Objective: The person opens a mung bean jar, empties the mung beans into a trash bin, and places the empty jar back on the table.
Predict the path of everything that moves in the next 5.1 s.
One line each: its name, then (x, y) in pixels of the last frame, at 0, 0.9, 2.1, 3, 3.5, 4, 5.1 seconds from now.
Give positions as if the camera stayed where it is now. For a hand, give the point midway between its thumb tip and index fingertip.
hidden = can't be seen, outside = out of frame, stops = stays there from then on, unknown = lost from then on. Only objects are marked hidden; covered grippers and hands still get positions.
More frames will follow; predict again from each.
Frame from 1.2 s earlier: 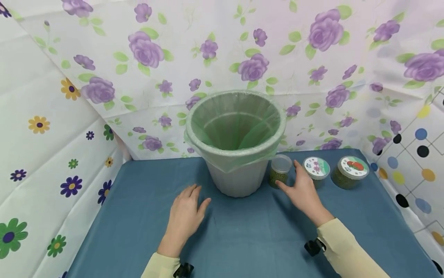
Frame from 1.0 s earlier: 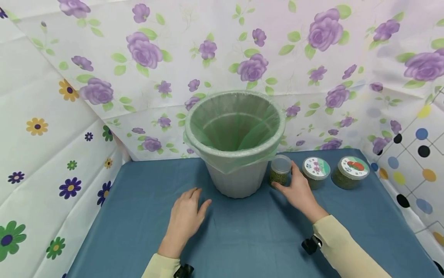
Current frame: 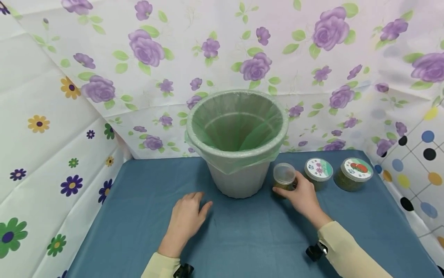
clear plastic jar of mung beans: (284, 181) (274, 194) (257, 210) (259, 211) stops
clear round jar lid: (284, 173) (268, 186) (244, 204) (242, 206) (242, 205) (243, 206) (245, 203)
left hand: (207, 197) (215, 194) (247, 198) (246, 199) (245, 199) (248, 200) (249, 197)
right hand: (275, 179) (264, 193) (246, 207) (249, 211) (249, 211) (250, 210) (252, 207)

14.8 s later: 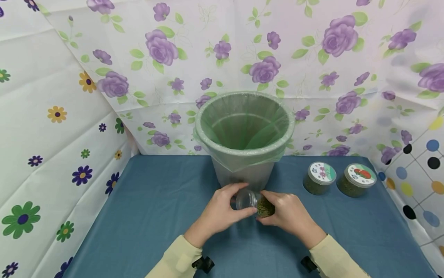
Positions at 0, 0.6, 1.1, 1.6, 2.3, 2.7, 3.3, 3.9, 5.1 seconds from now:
left hand: (249, 195) (250, 197) (252, 200) (251, 200) (250, 201) (248, 200) (246, 200) (249, 204) (245, 201)

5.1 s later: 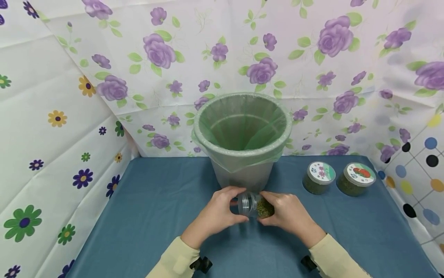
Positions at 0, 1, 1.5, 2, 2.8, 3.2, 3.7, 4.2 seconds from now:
clear plastic jar of mung beans: (261, 206) (265, 199) (275, 190) stops
clear round jar lid: (243, 204) (215, 200) (198, 192) (193, 195) (191, 196) stops
left hand: (244, 201) (218, 196) (199, 189) (193, 189) (191, 190) (191, 193) stops
right hand: (255, 205) (259, 201) (268, 193) (269, 192) (268, 193) (268, 194) (270, 194) (271, 191)

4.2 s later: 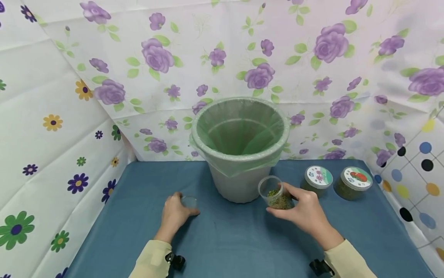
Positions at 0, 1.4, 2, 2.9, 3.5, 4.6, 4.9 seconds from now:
clear plastic jar of mung beans: (275, 194) (309, 169) (313, 159) (316, 142) (312, 127) (304, 104) (300, 103)
left hand: (189, 199) (185, 121) (194, 126) (197, 129) stops
right hand: (269, 195) (299, 177) (306, 173) (310, 157) (304, 139) (299, 114) (296, 111)

